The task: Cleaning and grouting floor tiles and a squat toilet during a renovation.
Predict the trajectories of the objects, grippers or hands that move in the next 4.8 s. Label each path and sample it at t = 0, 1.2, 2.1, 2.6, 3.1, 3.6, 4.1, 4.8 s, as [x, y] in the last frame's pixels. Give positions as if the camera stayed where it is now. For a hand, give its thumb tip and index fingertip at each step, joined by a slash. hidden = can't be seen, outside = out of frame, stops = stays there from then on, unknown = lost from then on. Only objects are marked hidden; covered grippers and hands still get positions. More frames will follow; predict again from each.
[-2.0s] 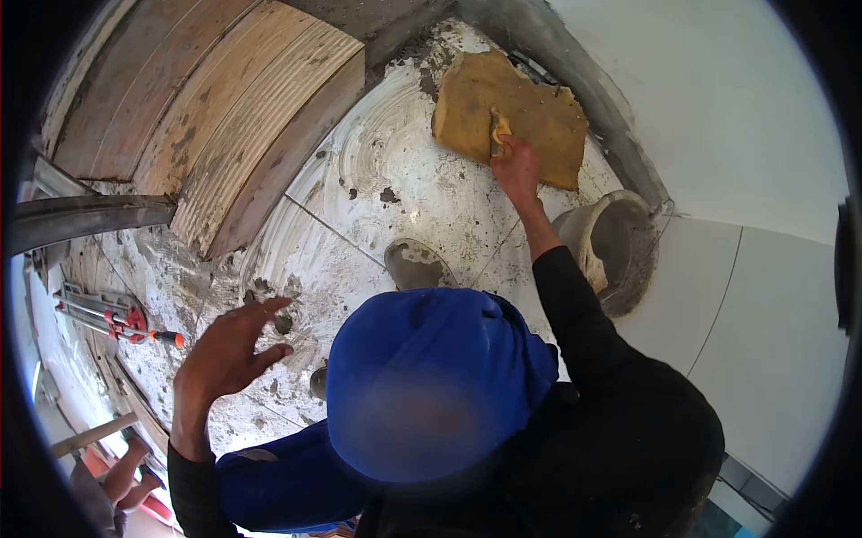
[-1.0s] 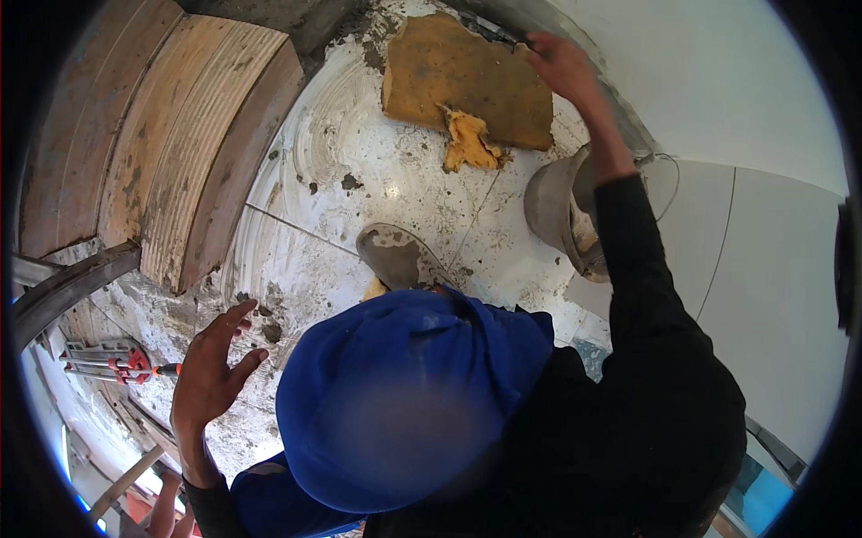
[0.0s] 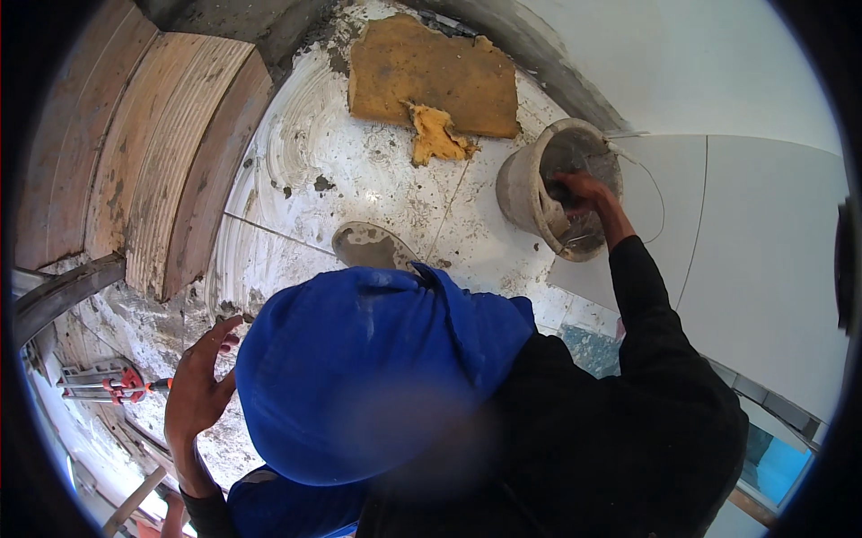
small torn yellow sponge: [435, 136] [435, 136] [435, 136] [424, 131] [487, 110] [550, 141] [595, 168] [593, 172]
small dark pad: [559, 190] [585, 168] [576, 167] hidden hidden hidden hidden hidden
right hand: [554, 177]/[557, 183] [587, 187]/[602, 151] [573, 170]/[581, 166] [439, 153]/[441, 119] [500, 121]/[501, 95] [545, 174]/[551, 169] [580, 154]/[578, 156] [579, 161]/[572, 160]

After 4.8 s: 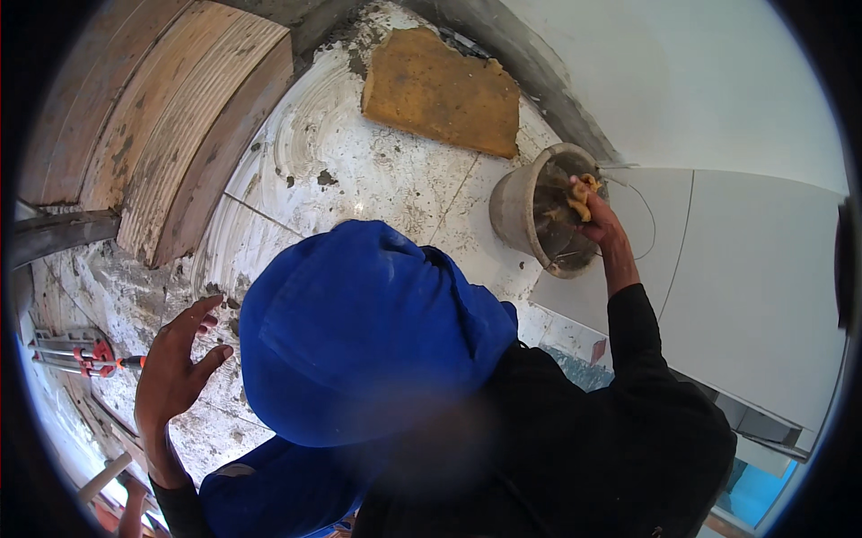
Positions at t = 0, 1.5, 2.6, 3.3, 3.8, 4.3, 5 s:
small torn yellow sponge: [582, 195] [588, 193] [589, 172] [244, 116] [229, 182] [198, 73] [211, 48]
left hand: [227, 355]/[219, 299] [227, 360]/[217, 302] [239, 357]/[219, 308] [192, 217]/[153, 172] [184, 217]/[186, 200] [225, 316]/[197, 246] [218, 375]/[183, 309]
right hand: [569, 184]/[562, 184] [584, 179]/[582, 182] [572, 177]/[578, 172] [217, 142]/[216, 116] [201, 202]/[194, 181] [187, 117]/[179, 83] [182, 78]/[174, 51]

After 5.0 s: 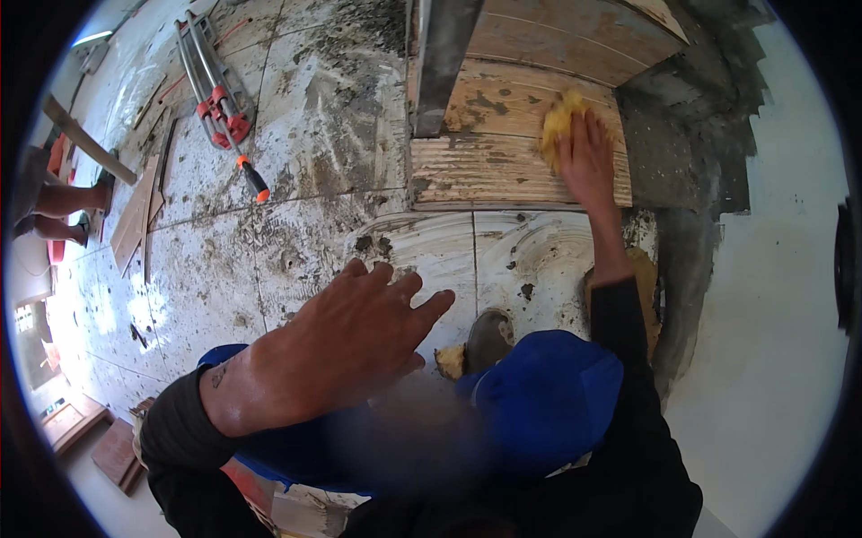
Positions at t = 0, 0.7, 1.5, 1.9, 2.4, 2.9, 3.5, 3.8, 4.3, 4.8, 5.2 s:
small torn yellow sponge: [567, 126] [552, 113] [430, 91] [503, 77] [549, 82] [596, 91] [549, 80] [487, 70] [453, 69] [433, 72] [548, 82]
left hand: [413, 360]/[444, 296] [412, 368]/[443, 301] [446, 348]/[475, 297] [435, 349]/[461, 291] [402, 363]/[422, 295] [368, 374]/[389, 298] [372, 391]/[395, 312] [392, 373]/[415, 304] [397, 370]/[421, 306] [412, 364]/[440, 296] [385, 387]/[405, 312]
right hand: [551, 130]/[564, 104] [558, 119]/[563, 98] [445, 109]/[443, 80] [498, 90]/[507, 70] [543, 87]/[551, 75] [592, 96]/[597, 89] [542, 85]/[551, 76] [491, 79]/[498, 66] [461, 81]/[469, 67] [437, 78]/[444, 61] [551, 87]/[551, 69]

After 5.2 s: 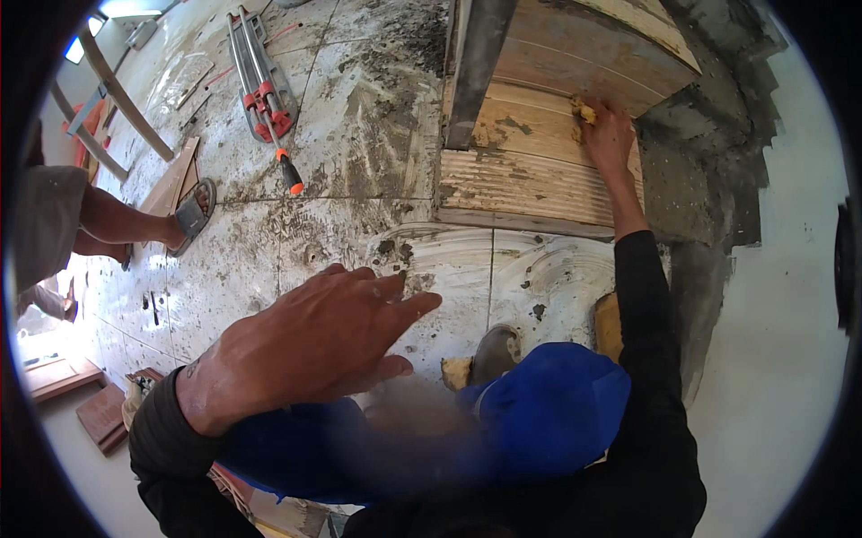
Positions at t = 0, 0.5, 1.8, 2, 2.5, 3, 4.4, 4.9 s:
small torn yellow sponge: [583, 112] [586, 109] [507, 136] [534, 117] [530, 145] [523, 119] [498, 104] [512, 156]
left hand: [398, 366]/[429, 296] [404, 350]/[436, 282] [414, 356]/[447, 294] [428, 359]/[462, 299] [448, 364]/[480, 315] [438, 370]/[465, 330] [434, 354]/[467, 298] [442, 353]/[472, 299]
right hand: [586, 116]/[587, 100] [592, 116]/[588, 99] [503, 153]/[510, 126] [521, 145]/[527, 121] [521, 160]/[530, 134] [513, 141]/[526, 116] [495, 120]/[498, 98] [512, 175]/[510, 146]

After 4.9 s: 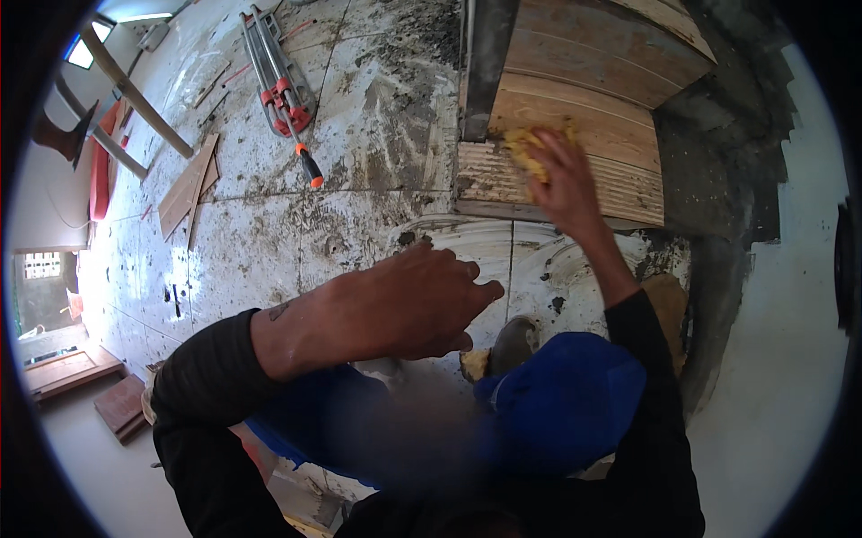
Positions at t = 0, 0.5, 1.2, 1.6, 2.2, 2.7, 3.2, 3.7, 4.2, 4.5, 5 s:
small torn yellow sponge: [535, 149] [575, 147] [538, 167] [517, 165] [587, 184] [668, 205] [602, 199] [575, 224] [536, 248] [611, 236] [565, 229]
left hand: [461, 343]/[492, 291] [478, 348]/[509, 300] [465, 354]/[498, 319] [456, 357]/[487, 321] [445, 371]/[483, 321] [453, 366]/[493, 316] [432, 345]/[471, 284] [435, 342]/[475, 285] [415, 316]/[443, 257] [378, 313]/[403, 257] [376, 300]/[402, 242]
right hand: [536, 168]/[533, 140] [562, 161]/[559, 140] [534, 191]/[539, 161] [514, 193]/[519, 164] [575, 203]/[584, 176] [659, 214]/[669, 204] [585, 216]/[601, 194] [589, 228]/[596, 224] [563, 244]/[556, 239] [636, 234]/[628, 225] [601, 225]/[592, 217]

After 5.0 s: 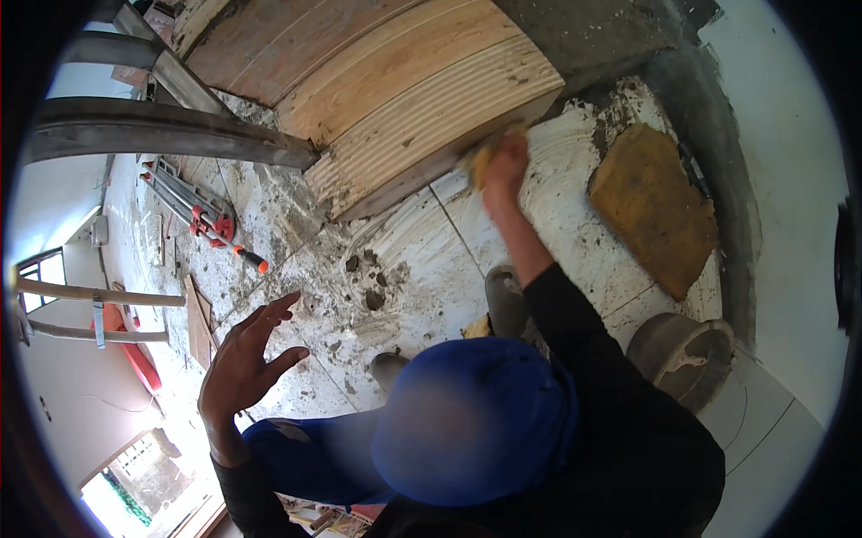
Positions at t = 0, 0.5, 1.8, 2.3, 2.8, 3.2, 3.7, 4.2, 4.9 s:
small torn yellow sponge: [488, 155] [528, 134] [538, 134] [493, 158] [516, 64] [528, 73] [540, 96] [501, 84] [503, 39]
left hand: [306, 357]/[297, 300] [310, 348]/[299, 291] [311, 355]/[295, 295] [321, 345]/[308, 282] [308, 363]/[293, 299] [307, 379]/[293, 310] [319, 383]/[306, 311] [326, 383]/[320, 312] [335, 370]/[327, 305]
right hand: [519, 126]/[508, 124] [549, 114]/[538, 109] [538, 114]/[523, 108] [535, 126]/[529, 116] [496, 70]/[507, 58] [520, 96]/[507, 69] [543, 104]/[528, 83] [486, 90]/[478, 70] [505, 14]/outside

